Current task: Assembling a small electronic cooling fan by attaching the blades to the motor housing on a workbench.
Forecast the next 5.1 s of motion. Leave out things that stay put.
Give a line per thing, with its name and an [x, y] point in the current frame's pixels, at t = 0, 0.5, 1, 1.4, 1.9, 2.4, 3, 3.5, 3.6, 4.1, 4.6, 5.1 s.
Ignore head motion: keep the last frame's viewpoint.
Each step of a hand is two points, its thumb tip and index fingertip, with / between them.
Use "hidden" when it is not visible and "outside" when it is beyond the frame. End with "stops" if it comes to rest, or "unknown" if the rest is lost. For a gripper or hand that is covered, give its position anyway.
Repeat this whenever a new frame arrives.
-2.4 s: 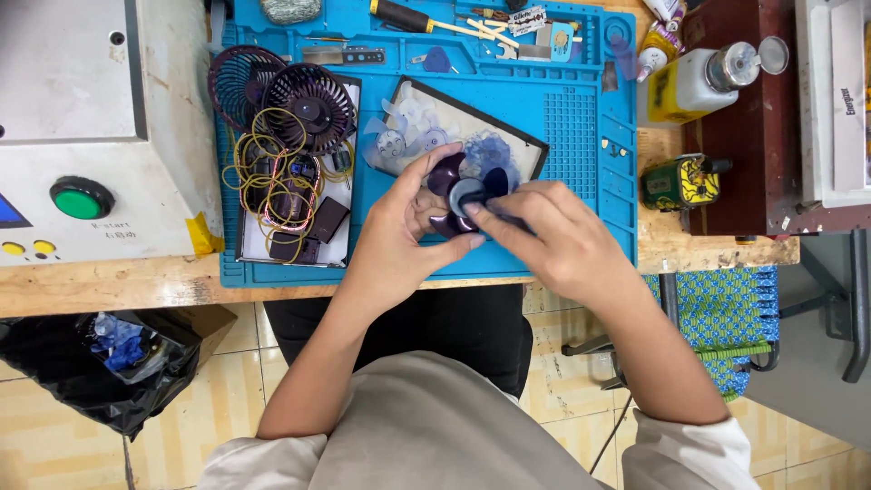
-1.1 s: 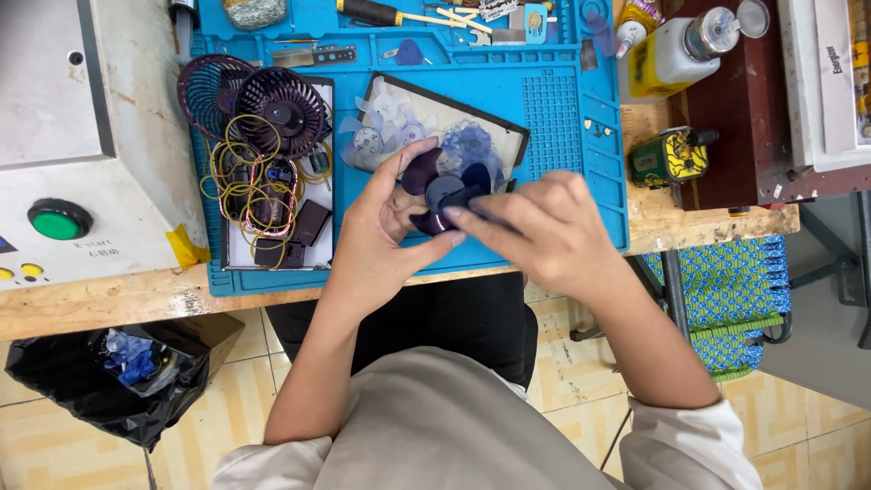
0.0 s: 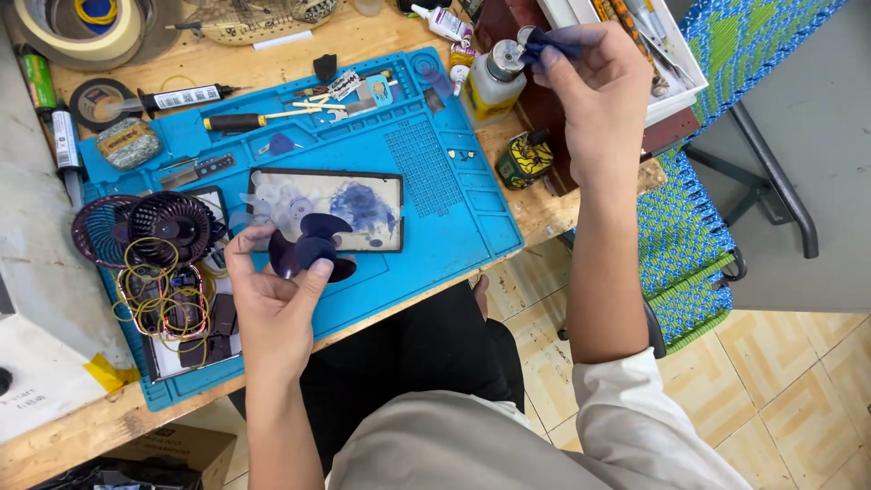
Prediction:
dark purple fan blade: [313, 250] [309, 251] [309, 244] [321, 257] [314, 253] [304, 254] [297, 242] [296, 246] [300, 243] [291, 243] stops
small blue-stained cloth: [548, 42] [532, 47] [520, 52] [367, 233] [341, 255] [365, 234] [311, 223] [315, 241] [339, 244] [306, 231] [336, 227] [310, 218]
left hand: [323, 264]/[272, 235] [316, 258]/[287, 214] [306, 257]/[284, 221] [324, 272]/[297, 237] [319, 265]/[305, 238] [305, 262]/[282, 247] [308, 255]/[294, 235] [300, 254]/[294, 234] [302, 256]/[295, 235] [297, 252]/[285, 230] stops
right hand: [545, 53]/[549, 42] [526, 46]/[529, 23] [517, 48]/[528, 43] [373, 231]/[375, 217] [333, 246]/[328, 246] [366, 231]/[366, 228] [316, 221]/[315, 226] [315, 233]/[313, 238] [323, 240]/[324, 246] [308, 220]/[305, 222] [325, 219]/[324, 222] [314, 219]/[314, 225]

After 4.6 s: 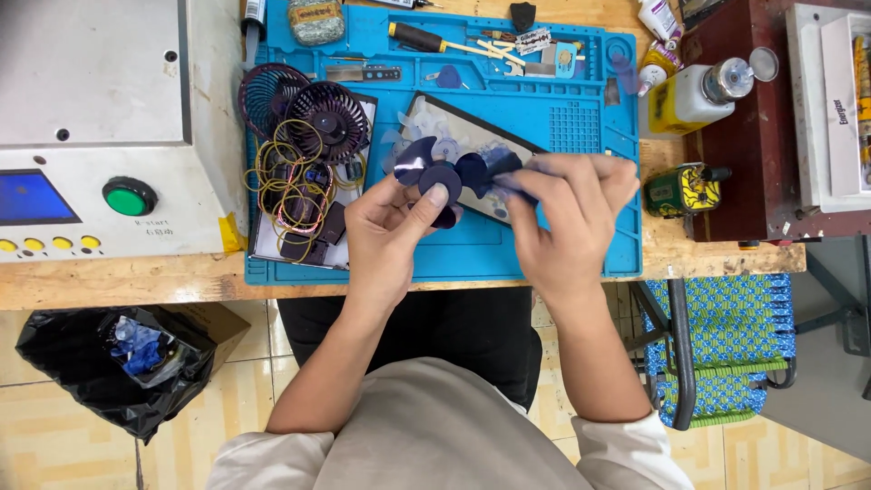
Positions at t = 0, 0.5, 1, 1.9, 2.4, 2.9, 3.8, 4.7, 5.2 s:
small blue-stained cloth: [512, 186] [485, 166] [489, 168] [494, 168] [472, 170] [480, 168] [489, 187] [514, 193] [480, 192]
left hand: [444, 192]/[439, 164] [441, 196]/[434, 168] [441, 193]/[433, 164] [436, 188]/[430, 160] [440, 190]/[435, 162] [446, 197]/[440, 168] [444, 196]/[435, 170] [451, 204]/[435, 184] [445, 191]/[437, 170]
right hand: [502, 174]/[504, 177] [487, 170]/[487, 175] [481, 158]/[488, 166] [501, 159]/[493, 151] [478, 162]/[463, 154] [477, 172]/[469, 158] [487, 184]/[484, 171] [513, 187]/[509, 172] [478, 192]/[474, 195]

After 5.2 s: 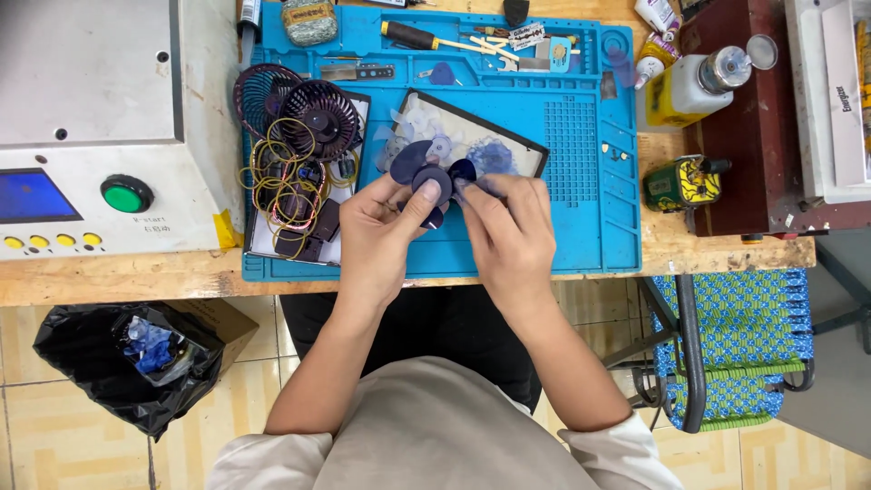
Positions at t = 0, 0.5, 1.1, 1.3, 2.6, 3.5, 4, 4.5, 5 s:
dark purple fan blade: [430, 180] [425, 182] [429, 182] [428, 184] [431, 185] [426, 184] [430, 187] [436, 189] [463, 213]
small blue-stained cloth: [470, 186] [456, 171] [481, 177] [486, 159] [470, 180] [468, 182] [465, 189] [480, 207] [550, 184]
left hand: [435, 186]/[429, 165] [430, 186]/[426, 167] [432, 189]/[427, 169] [430, 190]/[427, 170] [437, 197]/[426, 168] [432, 193]/[425, 167] [438, 195]/[426, 167] [437, 197]/[431, 174] [463, 223]/[457, 197]
right hand: [468, 186]/[463, 189] [462, 167]/[458, 173] [482, 175]/[481, 181] [491, 160]/[491, 168] [471, 174]/[473, 179] [474, 177]/[459, 172] [473, 180]/[457, 178] [492, 192]/[477, 198] [565, 187]/[553, 168]

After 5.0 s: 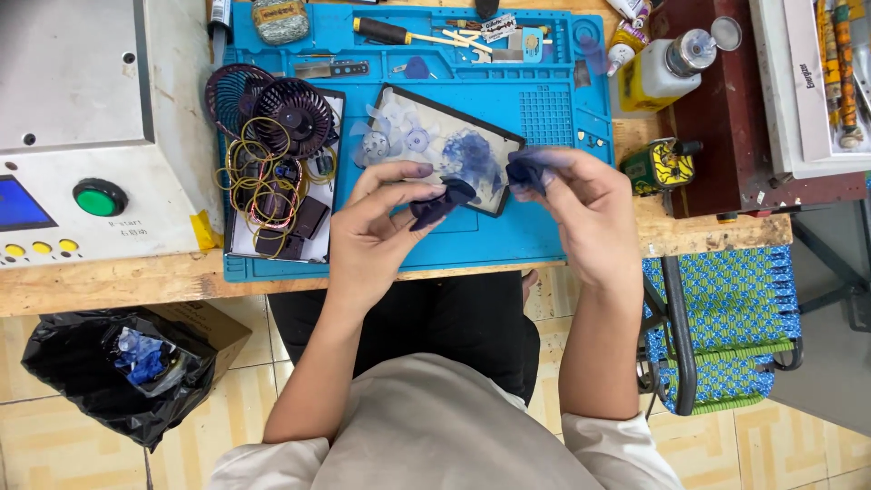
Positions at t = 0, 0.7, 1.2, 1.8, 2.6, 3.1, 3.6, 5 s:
dark purple fan blade: [441, 203] [441, 204] [437, 207] [439, 220] [433, 205] [424, 205] [425, 213] [429, 205]
small blue-stained cloth: [527, 171] [475, 207] [472, 213] [475, 218] [454, 230] [445, 220] [454, 223] [462, 219]
left hand: [442, 213]/[434, 187] [439, 209]/[423, 162] [436, 234]/[407, 163] [439, 245]/[419, 184] [427, 211]/[417, 179] [419, 205]/[406, 183] [412, 204]/[407, 186] [392, 192]/[401, 176]
right hand: [542, 173]/[529, 155] [470, 218]/[471, 192] [465, 213]/[469, 200] [471, 237]/[465, 230] [461, 229]/[458, 226] [458, 230]/[437, 228] [466, 228]/[462, 230] [472, 225]/[472, 217]

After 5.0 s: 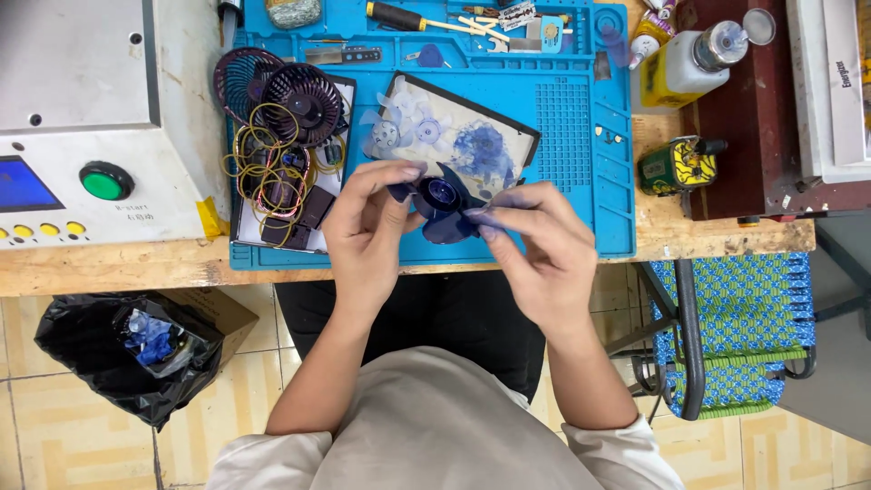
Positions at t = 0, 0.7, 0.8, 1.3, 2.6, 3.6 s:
dark purple fan blade: [441, 199] [412, 187] [415, 187] [414, 194] [404, 191] [410, 200]
small blue-stained cloth: [474, 215] [465, 199] [441, 210] [425, 221] [413, 201] [445, 191]
left hand: [403, 185]/[412, 168] [370, 167]/[417, 130] [370, 165]/[419, 138] [376, 177]/[409, 156] [366, 174]/[402, 161] [371, 169]/[399, 180]
right hand: [484, 222]/[484, 213] [474, 209]/[482, 201] [446, 221]/[444, 218] [429, 222]/[423, 225] [399, 211]/[394, 211] [451, 216]/[442, 191]

